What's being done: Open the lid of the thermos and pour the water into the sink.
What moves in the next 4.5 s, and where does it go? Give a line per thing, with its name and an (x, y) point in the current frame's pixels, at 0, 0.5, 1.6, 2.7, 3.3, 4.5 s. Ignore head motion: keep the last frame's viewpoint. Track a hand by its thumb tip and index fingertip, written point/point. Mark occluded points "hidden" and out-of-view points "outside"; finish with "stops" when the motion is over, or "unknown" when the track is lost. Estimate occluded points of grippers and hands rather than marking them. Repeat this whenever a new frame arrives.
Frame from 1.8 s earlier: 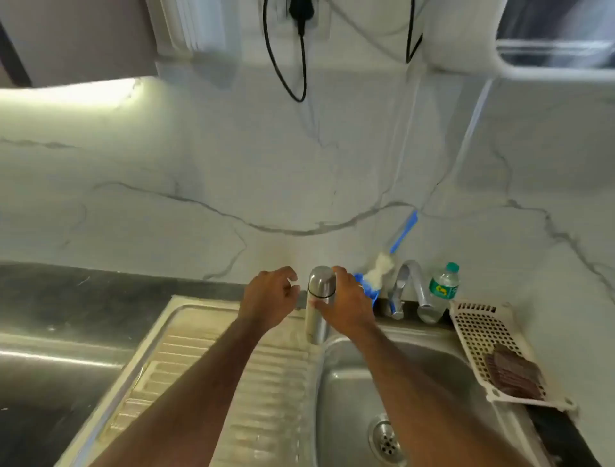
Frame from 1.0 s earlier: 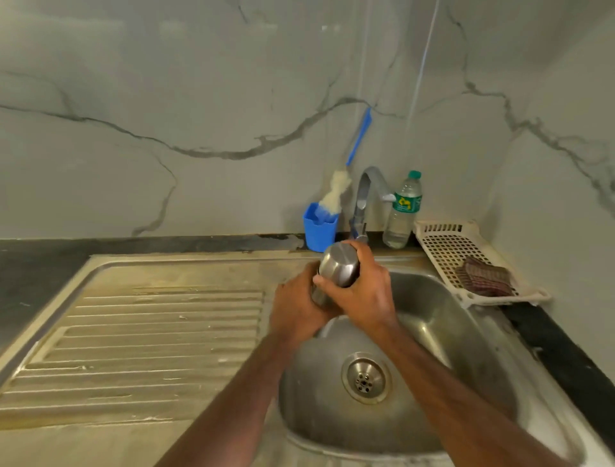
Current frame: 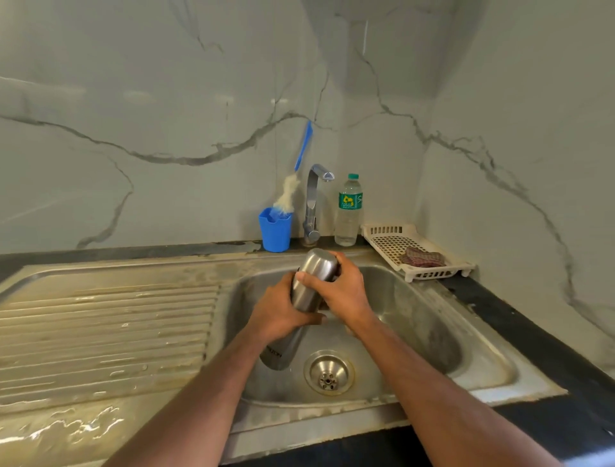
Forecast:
steel thermos body: (292, 323) (303, 324) (306, 327) (353, 326) (369, 321) (338, 319)
steel thermos cup lid: (319, 266) (334, 265) (345, 284) (394, 275) (472, 285) (468, 285)
black thermos stopper: hidden hidden hidden hidden (389, 266) (383, 282)
left hand: (329, 320)/(308, 277) (335, 316)/(319, 280) (337, 327)/(323, 287) (388, 328)/(370, 287) (401, 322)/(375, 280) (366, 331)/(360, 291)
right hand: (297, 275)/(318, 255) (313, 269)/(326, 254) (345, 290)/(359, 263) (389, 283)/(406, 263) (459, 290)/(474, 273) (368, 269)/(379, 287)

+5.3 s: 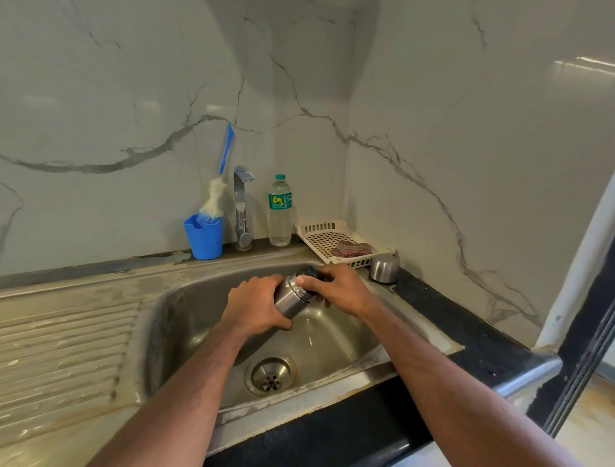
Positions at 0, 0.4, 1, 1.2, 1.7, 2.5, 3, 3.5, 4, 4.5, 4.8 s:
steel thermos body: (266, 323) (264, 329) (268, 325) (266, 327) (268, 331) (285, 325) (300, 317) (289, 317) (250, 314) (234, 291) (233, 286)
black thermos stopper: (307, 277) (304, 282) (308, 285) (311, 285) (312, 287) (327, 268) (400, 274) (393, 271) (400, 277) stops
left hand: (297, 323)/(289, 285) (296, 333)/(286, 296) (295, 332)/(286, 296) (298, 332)/(288, 298) (300, 338)/(289, 302) (314, 329)/(301, 292) (330, 320)/(308, 282) (319, 320)/(297, 281) (279, 321)/(262, 278) (261, 304)/(257, 261) (255, 304)/(250, 261)
right hand: (297, 279)/(306, 284) (310, 297)/(302, 261) (310, 301)/(302, 271) (294, 288)/(307, 286) (307, 297)/(305, 255) (323, 282)/(334, 260) (392, 285)/(404, 264) (382, 275)/(391, 257) (352, 319)/(343, 285) stops

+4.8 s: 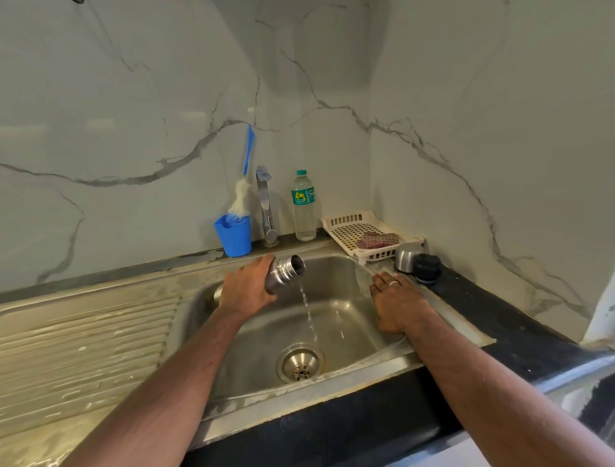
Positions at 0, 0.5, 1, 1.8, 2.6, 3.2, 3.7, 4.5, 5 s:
steel thermos body: (258, 281) (254, 283) (250, 281) (243, 275) stops
left hand: (279, 297)/(273, 257) (270, 301)/(271, 264) (266, 298)/(269, 262) (252, 294)/(265, 256) stops

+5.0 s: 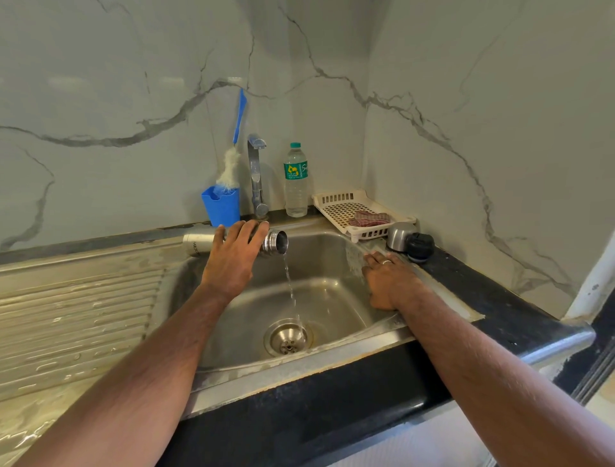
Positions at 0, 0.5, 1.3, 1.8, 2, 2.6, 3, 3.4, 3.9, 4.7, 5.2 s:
steel thermos body: (234, 244) (234, 242) (233, 242) (231, 242) (229, 240) (228, 240) (228, 240) (227, 240) (221, 238) stops

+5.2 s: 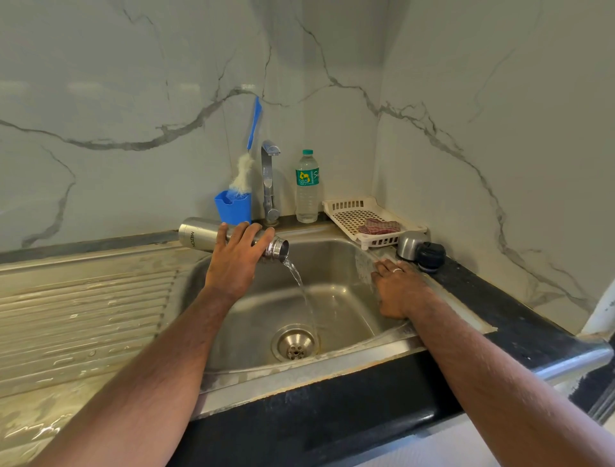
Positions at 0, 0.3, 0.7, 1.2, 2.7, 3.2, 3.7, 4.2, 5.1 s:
steel thermos body: (233, 241) (232, 240) (232, 240) (232, 239) (234, 237) (235, 236) (236, 233) (244, 232) (243, 230)
left hand: (242, 273)/(265, 234) (243, 273)/(266, 234) (242, 271)/(266, 234) (243, 271)/(266, 234) (240, 273)/(267, 237) (240, 270)/(269, 235) (245, 265)/(272, 236) (253, 265)/(282, 240) (258, 265)/(287, 240)

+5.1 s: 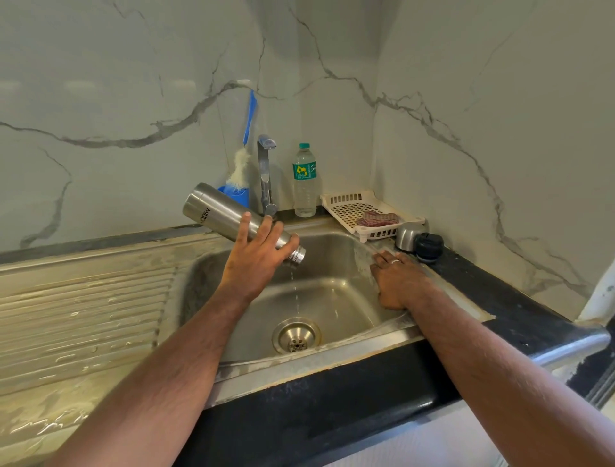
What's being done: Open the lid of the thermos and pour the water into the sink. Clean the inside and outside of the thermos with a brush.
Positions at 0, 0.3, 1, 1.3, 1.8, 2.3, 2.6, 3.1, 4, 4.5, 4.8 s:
steel thermos body: (241, 225) (243, 225) (194, 215) (159, 211) (150, 194) (141, 203) (146, 210) (126, 206) (195, 238) (203, 245) (196, 240)
blue and white bottle brush: (242, 157) (242, 157) (242, 157) (242, 157) (241, 156) (242, 159) (232, 143) (237, 111) (301, 98) (316, 127) (301, 148)
left hand: (257, 260)/(285, 234) (261, 260)/(287, 234) (219, 225)/(208, 173) (185, 215)/(164, 168) (175, 195)/(158, 153) (167, 206)/(154, 164) (171, 212)/(158, 169) (155, 210)/(141, 163) (219, 242)/(212, 186) (229, 248)/(223, 195) (222, 247)/(211, 191)
right hand: (380, 292)/(370, 262) (380, 292)/(369, 261) (317, 249)/(317, 250) (269, 149)/(270, 158) (257, 134)/(246, 130) (247, 145)/(246, 131) (239, 125)/(230, 107) (246, 89)/(239, 71) (325, 76)/(330, 54) (341, 104)/(348, 89) (327, 126)/(326, 117)

